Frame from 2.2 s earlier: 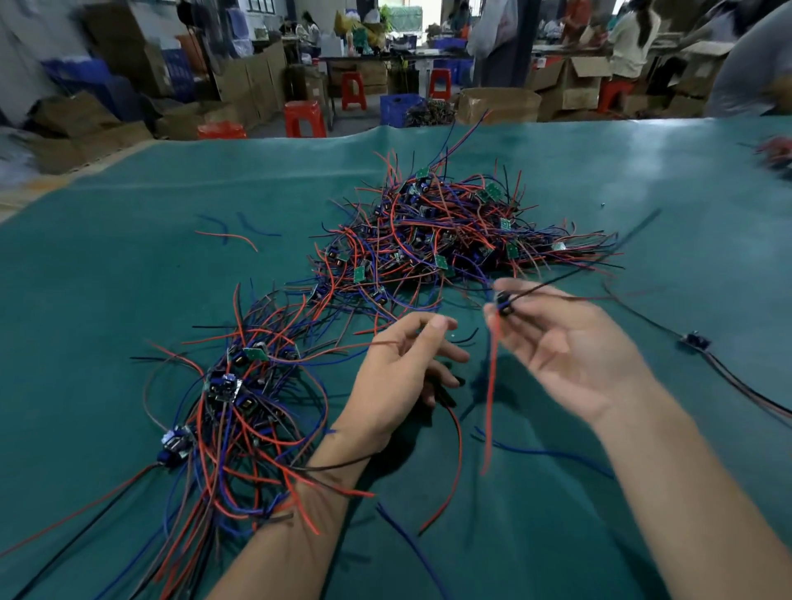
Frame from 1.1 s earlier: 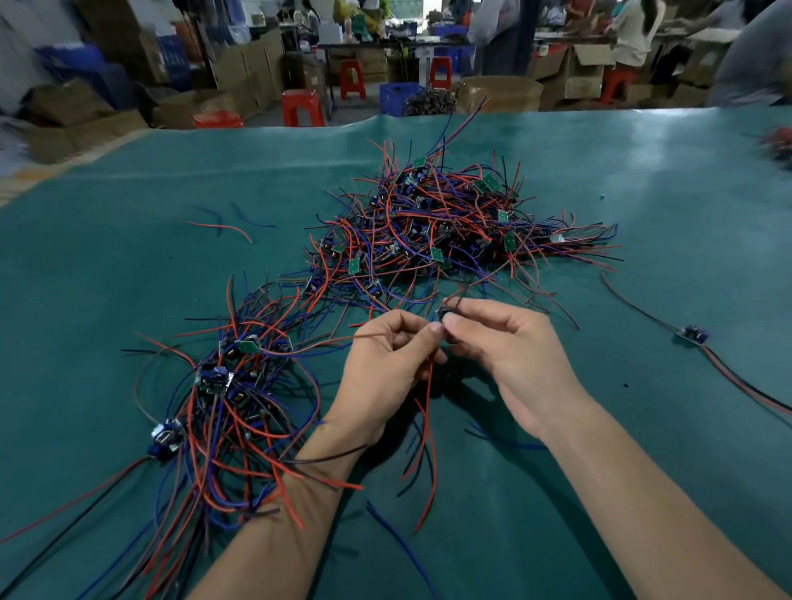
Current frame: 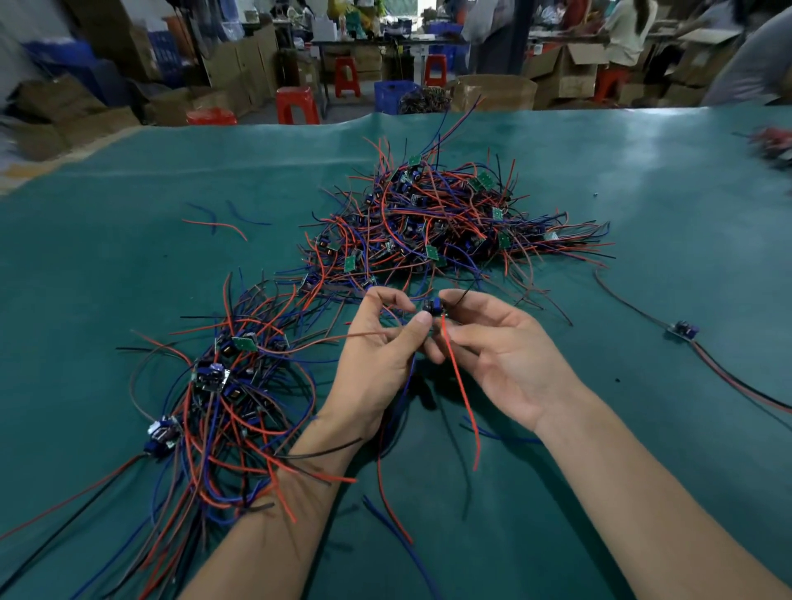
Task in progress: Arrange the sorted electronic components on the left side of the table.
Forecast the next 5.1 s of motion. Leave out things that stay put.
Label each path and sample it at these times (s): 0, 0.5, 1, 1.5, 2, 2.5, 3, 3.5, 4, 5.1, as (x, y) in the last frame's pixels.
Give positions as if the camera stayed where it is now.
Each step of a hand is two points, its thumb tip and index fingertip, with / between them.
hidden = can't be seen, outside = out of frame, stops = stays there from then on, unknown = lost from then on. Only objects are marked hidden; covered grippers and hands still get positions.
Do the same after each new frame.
small circuit board with colored wires: (433, 306) (471, 299) (454, 326) (447, 318) (472, 301) (379, 93) hidden hidden hidden hidden
small circuit board with colored wires: hidden hidden hidden hidden hidden hidden (428, 247) (541, 238) (456, 319) (452, 321)
left hand: (427, 315)/(411, 310) (427, 313)/(445, 324) (450, 338)/(448, 344) (441, 331)/(440, 336) (453, 341)/(456, 347) (461, 351)/(461, 354) (450, 352)/(456, 349) (445, 351)/(455, 349) (440, 308)/(454, 341) (444, 332)/(458, 344)
right hand: (443, 337)/(436, 302) (481, 296)/(480, 291) (463, 310)/(466, 312) (611, 268)/(606, 271) (460, 310)/(467, 319) (337, 127)/(353, 161) (417, 255)/(422, 251) (541, 243)/(560, 227) (459, 336)/(454, 300) (460, 305)/(460, 305)

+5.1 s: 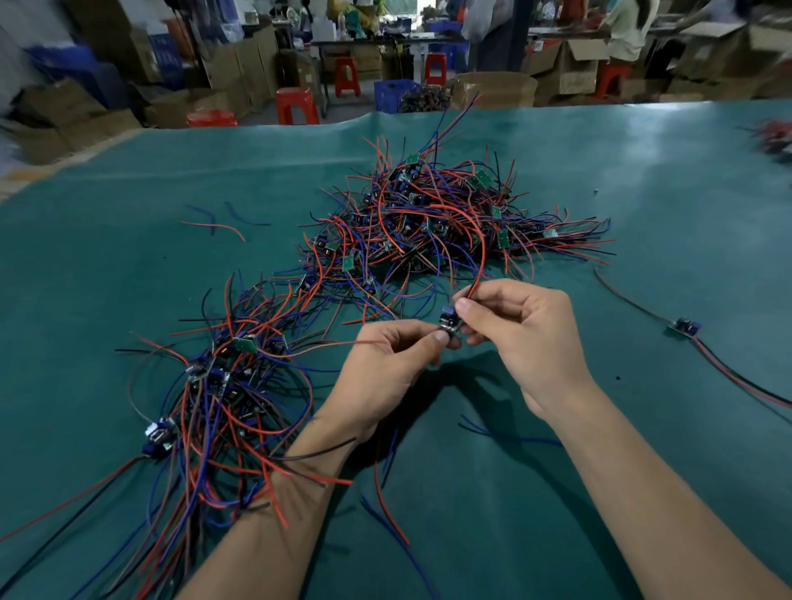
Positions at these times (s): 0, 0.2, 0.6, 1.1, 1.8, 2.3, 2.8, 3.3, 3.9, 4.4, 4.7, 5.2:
small circuit board with colored wires: (449, 320) (457, 319) (452, 312) (493, 277) hidden hidden hidden hidden hidden hidden hidden hidden
small circuit board with colored wires: hidden hidden hidden hidden hidden (398, 260) (502, 267) (445, 318) (472, 333) (454, 307) (555, 198) hidden
left hand: (441, 331)/(455, 343) (443, 332)/(458, 344) (436, 326)/(451, 335) (448, 330)/(457, 355) (454, 339)/(457, 355) (450, 342)/(453, 355) (416, 304)/(431, 332) (428, 322)/(443, 336) (450, 339)/(463, 357) (436, 325)/(451, 340) (450, 348)/(465, 361) (432, 357)/(442, 367)
right hand: (457, 304)/(457, 304) (483, 287)/(484, 294) (579, 266)/(579, 269) (487, 279)/(484, 288) (347, 261)/(333, 265) (397, 271)/(384, 254) (507, 259)/(493, 260) (443, 304)/(444, 302) (574, 252)/(575, 259) (440, 311)/(449, 329) (545, 195)/(543, 202) (293, 263)/(307, 265)

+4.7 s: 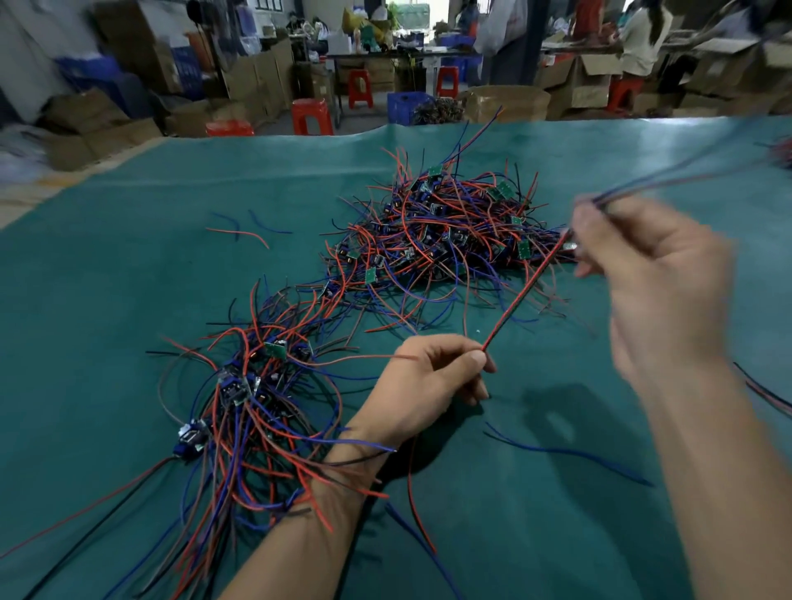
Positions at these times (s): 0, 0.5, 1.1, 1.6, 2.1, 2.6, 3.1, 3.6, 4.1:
small circuit board with colored wires: hidden hidden (414, 250) (488, 299) (470, 335) (474, 341) (535, 280) (261, 314) (223, 437)
left hand: (475, 358)/(490, 371) (456, 367)/(469, 376) (469, 361)/(482, 363) (448, 315)/(471, 342) (467, 347)/(472, 350) (469, 351)/(474, 351) (477, 351)/(479, 366) (466, 366)/(474, 371) (472, 363)/(480, 361)
right hand: (577, 210)/(576, 217) (321, 270)/(335, 273) (417, 241)/(412, 231) (498, 304)/(487, 266) (473, 317)/(477, 301) (652, 269)/(654, 266) (514, 284)/(519, 297) (264, 253)/(329, 301) (454, 248)/(446, 244)

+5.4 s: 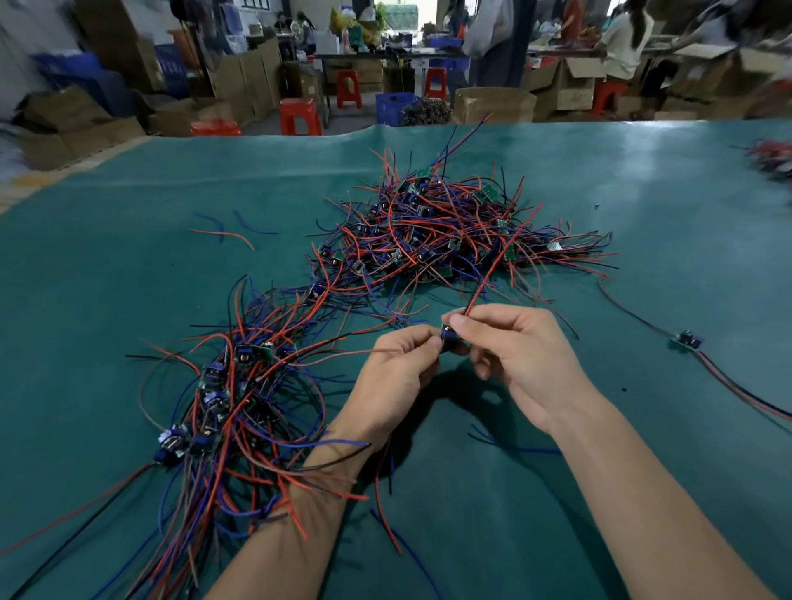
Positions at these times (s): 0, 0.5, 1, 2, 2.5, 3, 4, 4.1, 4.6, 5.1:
small circuit board with colored wires: (450, 335) (467, 340) (467, 310) hidden hidden hidden hidden hidden hidden hidden
small circuit board with colored wires: hidden hidden hidden (421, 255) (483, 243) (456, 351) (468, 351) (468, 351) (482, 349) (460, 317)
left hand: (436, 338)/(460, 353) (445, 343)/(468, 360) (441, 335)/(458, 357) (442, 351)/(459, 367) (442, 348)/(461, 365) (450, 331)/(456, 360) (453, 344)/(458, 366) (455, 348)/(464, 366) (458, 351)/(469, 373) (443, 340)/(454, 343)
right hand: (449, 323)/(445, 328) (584, 268)/(584, 277) (451, 315)/(457, 324) (423, 266)/(421, 248) (486, 248)/(481, 240) (451, 353)/(447, 319) (461, 335)/(457, 322) (459, 328)/(464, 320) (551, 281)/(544, 278) (457, 325)/(458, 323)

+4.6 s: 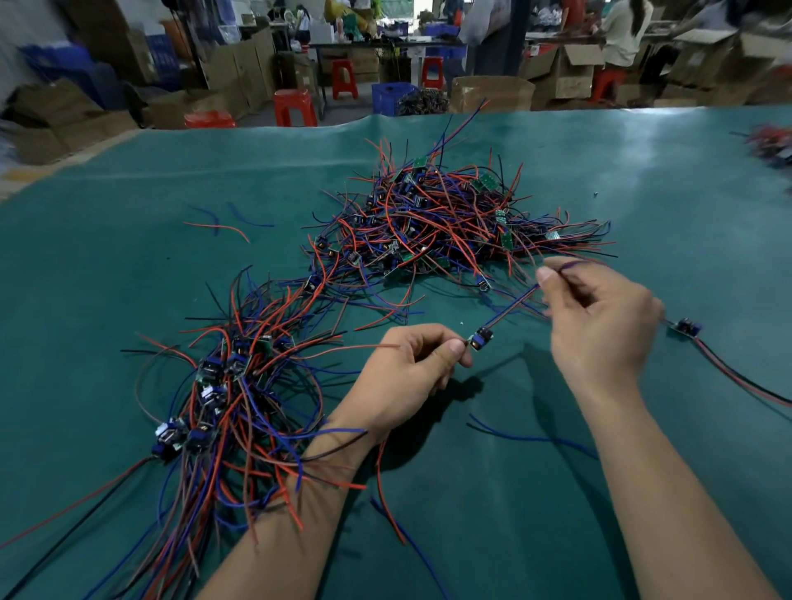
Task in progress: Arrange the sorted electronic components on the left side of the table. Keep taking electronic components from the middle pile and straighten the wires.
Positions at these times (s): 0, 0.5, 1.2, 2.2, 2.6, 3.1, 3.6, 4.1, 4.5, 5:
small circuit board with colored wires: (480, 338) (458, 307) (237, 285) hidden hidden hidden hidden hidden hidden hidden
small circuit board with colored wires: hidden hidden hidden (464, 303) (459, 321) (476, 329) (459, 307) (497, 100) hidden hidden
small circuit board with colored wires: hidden hidden hidden hidden hidden hidden hidden hidden (361, 250) (436, 211)
left hand: (457, 341)/(468, 362) (441, 330)/(453, 333) (448, 351)/(463, 356) (436, 311)/(459, 338) (452, 334)/(457, 347) (456, 342)/(466, 348) (443, 325)/(450, 330) (452, 345)/(465, 353) (449, 347)/(462, 347) (446, 346)/(461, 346)
right hand: (550, 268)/(543, 266) (455, 314)/(456, 313) (255, 225)/(307, 271) (468, 305)/(452, 283) (460, 305)/(456, 305) (591, 256)/(591, 256) (451, 315)/(456, 324) (466, 101)/(463, 135) (379, 256)/(355, 250) (420, 218)/(423, 206)

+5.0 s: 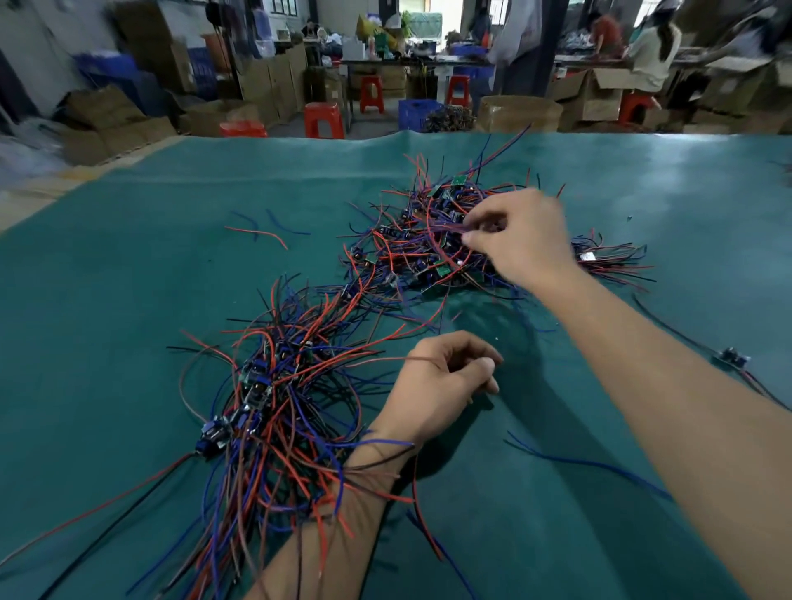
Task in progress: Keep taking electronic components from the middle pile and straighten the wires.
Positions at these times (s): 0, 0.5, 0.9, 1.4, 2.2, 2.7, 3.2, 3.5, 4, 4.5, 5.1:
small circuit board with colored wires: (476, 229) (554, 297) (500, 343) (501, 345) (499, 340) (566, 286) (274, 325) hidden hidden hidden hidden
small circuit board with colored wires: hidden hidden hidden hidden hidden hidden hidden (385, 285) (479, 217) (489, 334) (502, 347)
left hand: (483, 363)/(498, 364) (463, 326)/(487, 336) (499, 352)/(500, 358) (490, 362)/(490, 355) (487, 351)/(491, 355) (498, 361)/(508, 369) (488, 374)/(504, 378) (483, 374)/(496, 369) (488, 370)/(501, 378) (481, 333)/(498, 357) (479, 361)/(487, 355)
right hand: (461, 235)/(464, 223) (565, 297)/(567, 279) (510, 331)/(498, 307) (505, 331)/(510, 337) (635, 305)/(621, 309) (553, 293)/(558, 291) (298, 239)/(338, 285) (388, 295)/(382, 270) (472, 209)/(472, 199) (484, 317)/(491, 318) (502, 333)/(504, 315)

